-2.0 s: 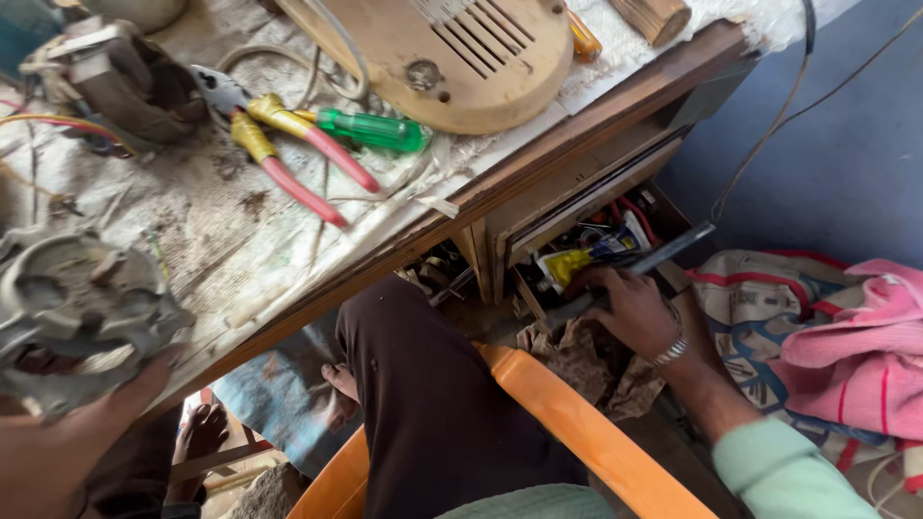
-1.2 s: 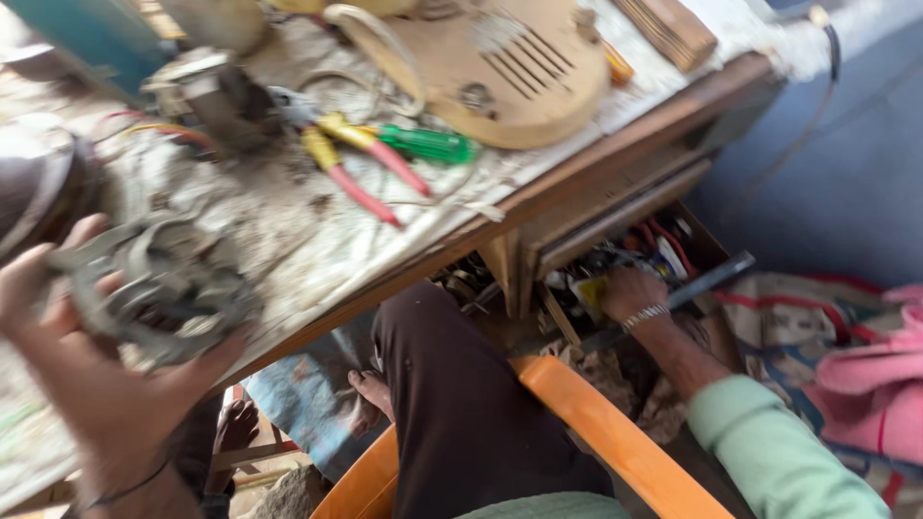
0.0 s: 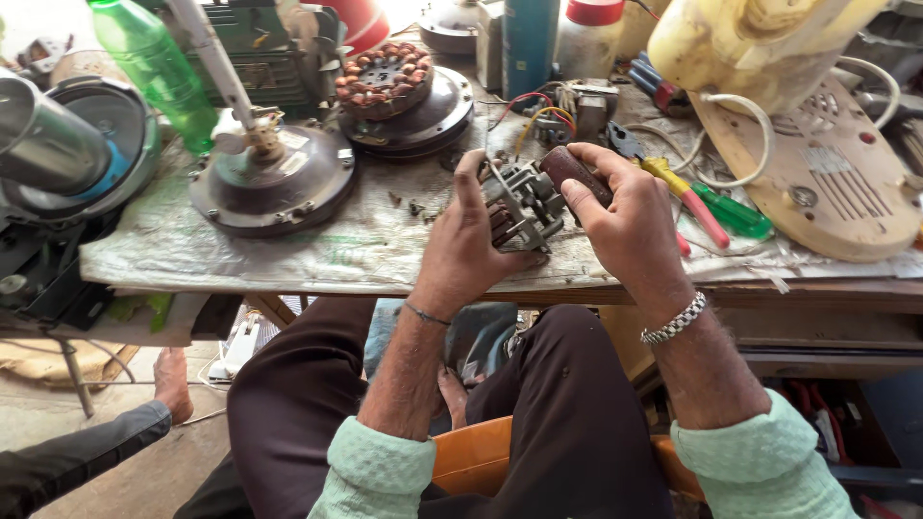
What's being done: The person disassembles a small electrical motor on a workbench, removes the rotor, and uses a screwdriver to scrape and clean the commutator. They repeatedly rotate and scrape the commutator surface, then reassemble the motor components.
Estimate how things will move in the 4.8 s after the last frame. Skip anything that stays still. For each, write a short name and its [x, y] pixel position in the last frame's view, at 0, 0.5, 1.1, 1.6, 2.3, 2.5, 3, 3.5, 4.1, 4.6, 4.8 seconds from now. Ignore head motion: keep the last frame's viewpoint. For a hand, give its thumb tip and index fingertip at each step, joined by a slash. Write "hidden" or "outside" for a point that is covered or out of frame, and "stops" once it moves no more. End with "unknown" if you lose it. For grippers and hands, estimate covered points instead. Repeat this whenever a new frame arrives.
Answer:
grey cast-metal motor housing: [522, 205] [526, 203] [514, 201] [514, 201] [507, 192] [504, 189] [500, 191] [503, 192] [500, 191] [507, 193] [509, 201]
motor rotor with black fan: [498, 223] [492, 221] [485, 220] [483, 217] [474, 207] stops
reddish-brown sandpaper block: [574, 180] [564, 175] [548, 161] [583, 173] [550, 167] [546, 159] [541, 147] [548, 174] [544, 139] [544, 139] [565, 159]
left hand: [541, 253]/[479, 147] [494, 248]/[473, 133] [483, 250]/[473, 133] [497, 243]/[456, 122] [478, 228]/[449, 135] [482, 226]/[446, 139] [464, 230]/[463, 184] [469, 231]/[464, 178] [475, 231]/[458, 175] [489, 229]/[459, 167] [474, 229]/[470, 187]
right hand: [571, 187]/[578, 152] [555, 173]/[557, 138] [544, 163]/[543, 137] [579, 172]/[576, 147] [541, 157]/[547, 142] [537, 149]/[542, 136] [539, 146]/[540, 133] [543, 155]/[543, 144] [539, 139]/[539, 133] [543, 135]/[546, 129] [560, 152]/[563, 146]

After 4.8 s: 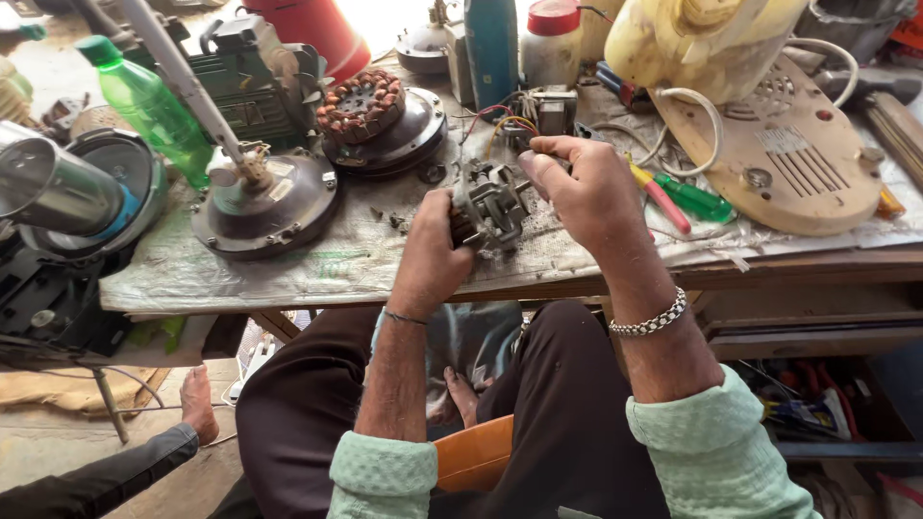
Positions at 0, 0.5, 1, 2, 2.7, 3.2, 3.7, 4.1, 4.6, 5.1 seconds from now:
reddish-brown sandpaper block: [541, 169] [522, 169] [527, 184] [518, 161] [581, 179] hidden hidden hidden hidden hidden
left hand: [464, 241]/[457, 201] [471, 238]/[459, 194] [471, 242]/[456, 202] [464, 240]/[451, 196] [458, 243]/[449, 181] [457, 240]/[448, 186] [470, 238]/[460, 199] [475, 236]/[457, 197] [492, 230]/[468, 207] [495, 237]/[477, 197]
right hand: [534, 163]/[539, 156] [518, 163]/[526, 149] [520, 173]/[522, 157] [513, 152]/[519, 144] [567, 180]/[574, 141] [509, 232]/[482, 152] [502, 205]/[501, 166] [507, 224]/[492, 166] [474, 193]/[512, 157] [473, 233]/[483, 171]

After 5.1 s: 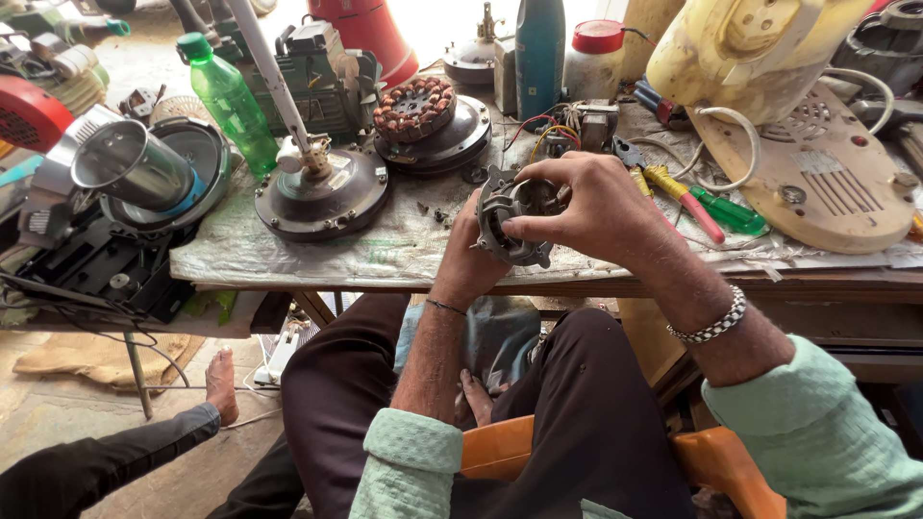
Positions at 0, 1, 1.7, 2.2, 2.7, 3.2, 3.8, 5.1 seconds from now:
grey cast-metal motor housing: [519, 216] [522, 214] [524, 223] [529, 222] [521, 218] [530, 232] [533, 232] [569, 198]
motor rotor with black fan: [503, 223] [509, 215] [516, 223] [521, 221] [512, 219] [524, 230] [519, 229] [459, 209]
left hand: [530, 241]/[517, 202] [526, 225]/[512, 198] [528, 238]/[514, 199] [532, 229]/[516, 200] [527, 228]/[509, 200] [534, 240]/[524, 208] [538, 247]/[535, 217] [502, 214]/[480, 197]
right hand: [514, 234]/[525, 177] [514, 221]/[531, 179] [531, 242]/[525, 189] [535, 239]/[538, 186] [522, 228]/[530, 180] [537, 264]/[537, 197] [538, 253]/[549, 199] [556, 209]/[577, 152]

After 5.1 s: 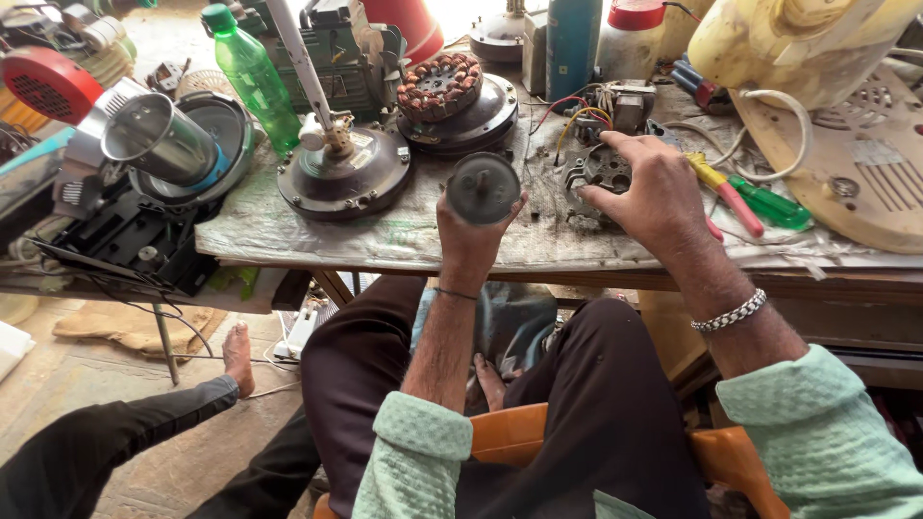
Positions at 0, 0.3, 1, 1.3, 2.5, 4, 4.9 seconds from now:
grey cast-metal motor housing: [598, 183] [612, 174] [612, 174] [612, 174] [615, 182] [496, 182] [496, 182]
motor rotor with black fan: [482, 192] [436, 194] [428, 195] [446, 190] [521, 207] [547, 215] [555, 218]
reddish-brown sandpaper block: hidden hidden hidden hidden hidden [632, 175] [666, 160]
left hand: [527, 198]/[504, 180] [465, 181]/[454, 176] [400, 201]/[431, 184] [421, 190]/[453, 179] [543, 225]/[536, 201] [559, 224]/[552, 197] [552, 250]/[538, 207]
right hand: [583, 195]/[608, 135] [556, 205]/[542, 205] [492, 181]/[473, 173] [486, 215]/[483, 181] [630, 204]/[658, 168] [654, 177]/[630, 151] [681, 166]/[680, 138]

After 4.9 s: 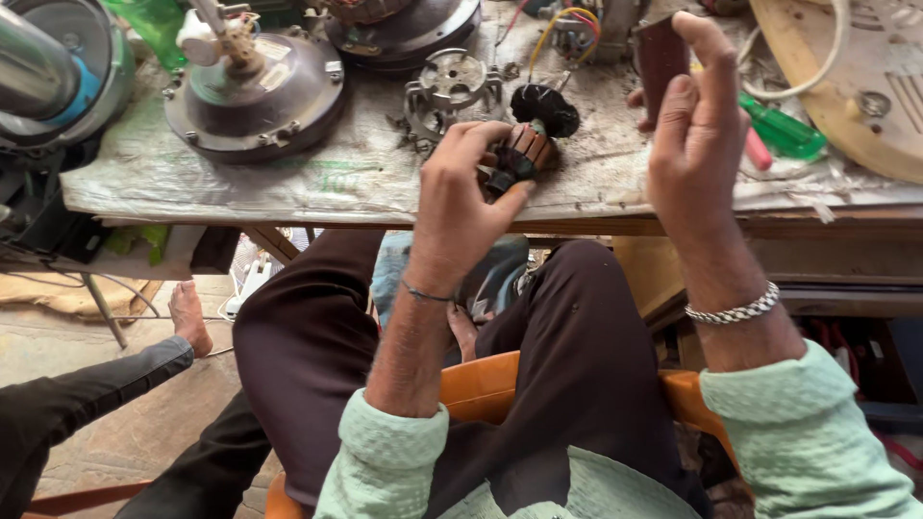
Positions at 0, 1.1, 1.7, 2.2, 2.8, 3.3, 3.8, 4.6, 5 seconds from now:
reddish-brown sandpaper block: [663, 68] [559, 145] [531, 121] [530, 124] [545, 122] [623, 102] [640, 111] [548, 141] [549, 131]
left hand: [524, 186]/[507, 132] [520, 175]/[513, 139] [505, 177]/[510, 135] [509, 171]/[510, 132] [507, 177]/[515, 134] [521, 167]/[514, 133] [521, 168]/[508, 132] [526, 178]/[517, 127] [526, 181]/[521, 126]
right hand: [681, 75]/[684, 36] [551, 162]/[560, 105] [534, 139]/[540, 95] [535, 146]/[531, 113] [537, 134]/[538, 103] [615, 134]/[638, 68] [617, 158]/[649, 91] [544, 146]/[547, 109] [554, 135]/[555, 100]

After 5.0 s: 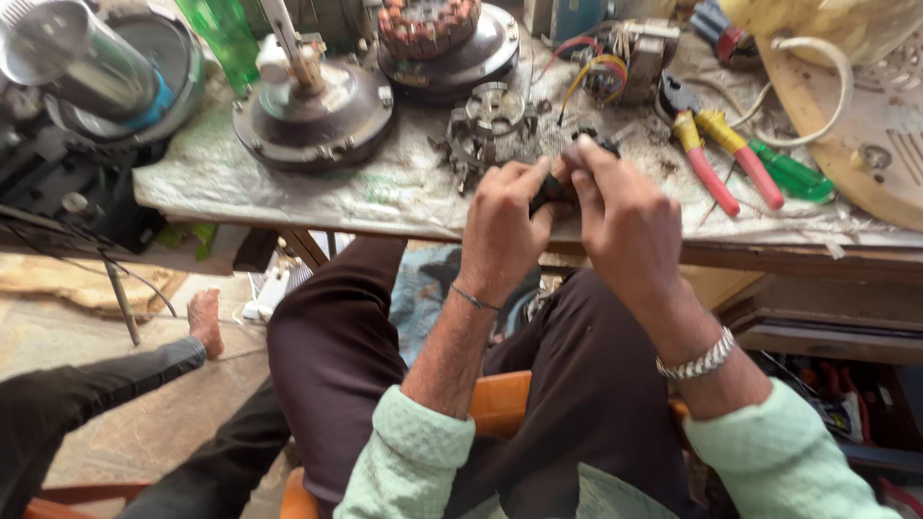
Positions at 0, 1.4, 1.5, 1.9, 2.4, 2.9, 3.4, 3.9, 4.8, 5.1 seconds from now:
motor rotor with black fan: [562, 176] [600, 186] [597, 192] [597, 185] [588, 187] [587, 180] [582, 181] [582, 181] [590, 187] [601, 186]
reddish-brown sandpaper block: [575, 163] [698, 147] [701, 145] [687, 150] [615, 169] [599, 165] [600, 168] [605, 185] [608, 178] [624, 194]
left hand: [549, 207]/[547, 157] [617, 187]/[578, 141] [589, 217]/[588, 143] [573, 206]/[584, 152] [586, 210]/[567, 148] [585, 199]/[574, 157] [577, 198]/[565, 159] [579, 196]/[564, 162] [599, 214]/[580, 159] [578, 208]/[570, 163]
right hand: [579, 167]/[582, 136] [689, 153]/[725, 117] [693, 153]/[725, 118] [682, 154]/[719, 109] [621, 171]/[616, 134] [607, 151]/[596, 138] [605, 157]/[594, 153] [605, 155]/[598, 141] [609, 156]/[598, 154] [626, 173]/[610, 162]

